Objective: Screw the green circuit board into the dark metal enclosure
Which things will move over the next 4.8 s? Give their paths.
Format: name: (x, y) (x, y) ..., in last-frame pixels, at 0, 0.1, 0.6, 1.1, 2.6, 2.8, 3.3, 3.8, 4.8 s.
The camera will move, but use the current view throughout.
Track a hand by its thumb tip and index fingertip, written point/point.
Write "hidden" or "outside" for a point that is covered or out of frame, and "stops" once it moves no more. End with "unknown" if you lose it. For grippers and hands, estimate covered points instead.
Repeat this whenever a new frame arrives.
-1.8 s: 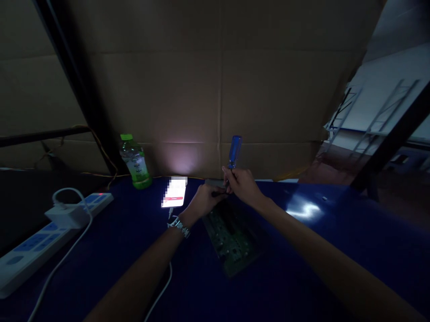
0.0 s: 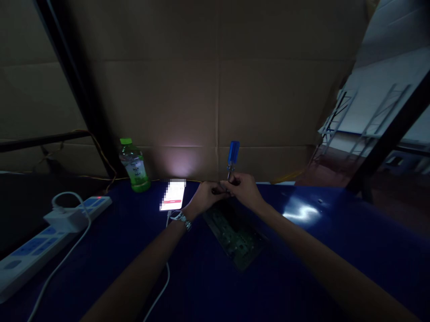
blue-handled screwdriver: (230, 169) (231, 169) (231, 168) (229, 167) (231, 168) (231, 169) (233, 170) (250, 166) (262, 186)
left hand: (229, 197)/(227, 197) (229, 196)/(228, 197) (232, 195)/(229, 192) (229, 193)/(230, 196) (226, 198)/(230, 195) (217, 202)/(218, 203) (215, 201)/(215, 204) (212, 207)/(214, 206) (226, 218)/(223, 214)
right hand: (223, 182)/(231, 188) (223, 181)/(228, 187) (224, 178)/(228, 183) (225, 180)/(221, 179) (226, 173)/(227, 172) (225, 172)/(228, 170) (223, 175)/(229, 174) (244, 161)/(238, 175) (256, 183)/(252, 187)

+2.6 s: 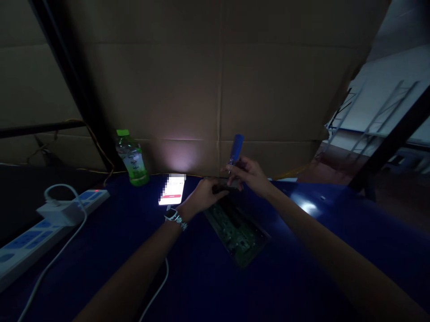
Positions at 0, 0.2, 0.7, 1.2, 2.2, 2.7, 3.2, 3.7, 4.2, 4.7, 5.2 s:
blue-handled screwdriver: (232, 163) (233, 164) (235, 165) (253, 160) (264, 182) (249, 177) (235, 178) (257, 181) stops
green circuit board in metal enclosure base: (236, 229) (236, 230) (236, 229) (238, 230) (229, 230) (238, 240) (238, 243) (234, 230) stops
left hand: (226, 193)/(230, 191) (217, 198)/(218, 199) (215, 197)/(215, 200) (212, 203)/(213, 202) (226, 214)/(224, 210) (243, 223)/(238, 233) (243, 224)/(239, 235) (219, 199)/(220, 194) (217, 199)/(218, 201) (217, 200)/(221, 192) (219, 201)/(223, 195)
right hand: (227, 168)/(229, 167) (227, 167)/(230, 165) (225, 170)/(230, 169) (247, 155)/(240, 170) (258, 179)/(254, 183) (242, 172)/(236, 182) (228, 173)/(222, 184) (249, 176)/(239, 184) (252, 176)/(242, 184) stops

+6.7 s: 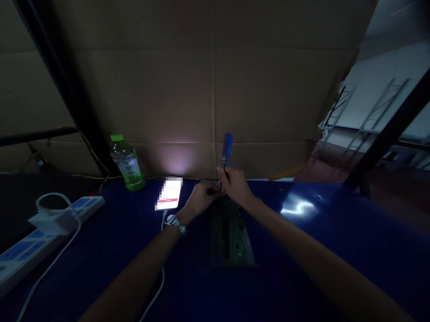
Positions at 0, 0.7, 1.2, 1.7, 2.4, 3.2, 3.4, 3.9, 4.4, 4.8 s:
right hand: (217, 169)/(220, 181) (220, 179)/(219, 182) (220, 177)/(221, 179) (216, 175)/(224, 181) (217, 177)/(217, 177) (218, 179)/(220, 181) (217, 176)/(225, 181) (216, 178)/(220, 181) (218, 178)/(218, 180) (219, 180)/(222, 182)

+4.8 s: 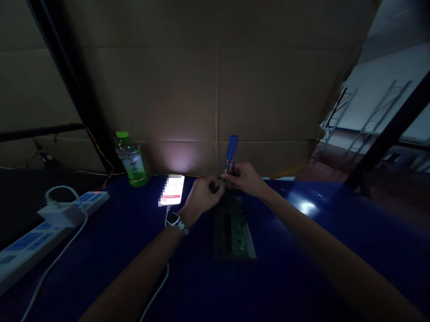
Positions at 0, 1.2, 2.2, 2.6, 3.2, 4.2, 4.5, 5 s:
blue-handled screwdriver: (228, 164) (228, 171) (260, 180) (259, 178) (259, 178) (267, 171) (243, 160) (235, 163)
green circuit board in metal enclosure base: (232, 227) (235, 227) (231, 231) (231, 231) (231, 231) (231, 233) (234, 238) (236, 237)
left hand: (225, 187)/(220, 194) (262, 244)/(264, 234) (223, 203)/(221, 198) (221, 200)/(222, 202) (220, 203)/(224, 195) (229, 198)/(234, 200) (228, 194)/(233, 193) (228, 194)/(232, 192)
right hand: (221, 177)/(224, 179) (217, 172)/(215, 182) (253, 174)/(247, 183) (254, 174)/(248, 182) (251, 175)/(246, 184) (258, 170)/(253, 177) (234, 165)/(236, 177) (225, 169)/(229, 181)

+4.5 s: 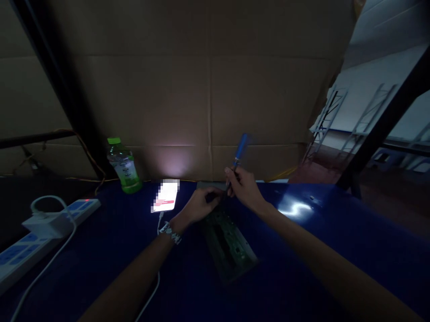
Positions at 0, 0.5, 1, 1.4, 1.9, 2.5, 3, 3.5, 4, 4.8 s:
blue-handled screwdriver: (235, 165) (228, 168) stops
left hand: (222, 199)/(227, 197) (223, 198)/(227, 197) (222, 200)/(227, 199) (228, 194)/(226, 197) (225, 196)/(225, 196) (224, 195)/(227, 196) (227, 195)/(226, 196) (225, 196)/(231, 197) (225, 196)/(227, 196) (217, 203)/(221, 205)
right hand: (227, 170)/(229, 182) (219, 174)/(223, 185) (222, 181)/(219, 183) (220, 181)/(226, 186) (220, 181)/(226, 184) (219, 179)/(226, 182) (218, 179)/(224, 184) (221, 180)/(225, 186) (220, 182)/(221, 184) (224, 172)/(225, 176)

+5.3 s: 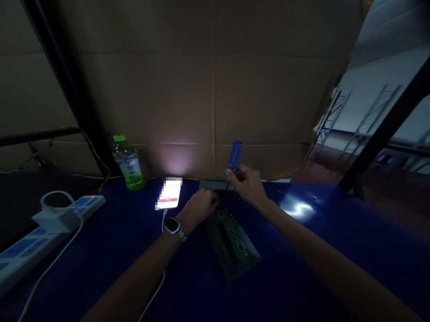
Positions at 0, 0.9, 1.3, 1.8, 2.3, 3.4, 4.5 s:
blue-handled screwdriver: (232, 168) (261, 227) (256, 236) (253, 227) stops
green circuit board in metal enclosure base: (231, 240) (226, 225) (228, 223) (229, 224) (225, 209) (213, 208) hidden
dark metal enclosure cover: (217, 184) (217, 184) (217, 184) (215, 186) (244, 172) (227, 205) (234, 186)
left hand: (217, 203)/(219, 208) (215, 212)/(211, 213) (217, 209)/(210, 215) (215, 210)/(212, 212) (213, 197)/(209, 188) (207, 187)/(206, 180) (201, 201)/(202, 200)
right hand: (227, 172)/(231, 178) (253, 213)/(264, 227) (250, 219)/(257, 230) (220, 191)/(221, 191) (258, 176)/(256, 169) (242, 199)/(234, 201) (247, 196)/(247, 180)

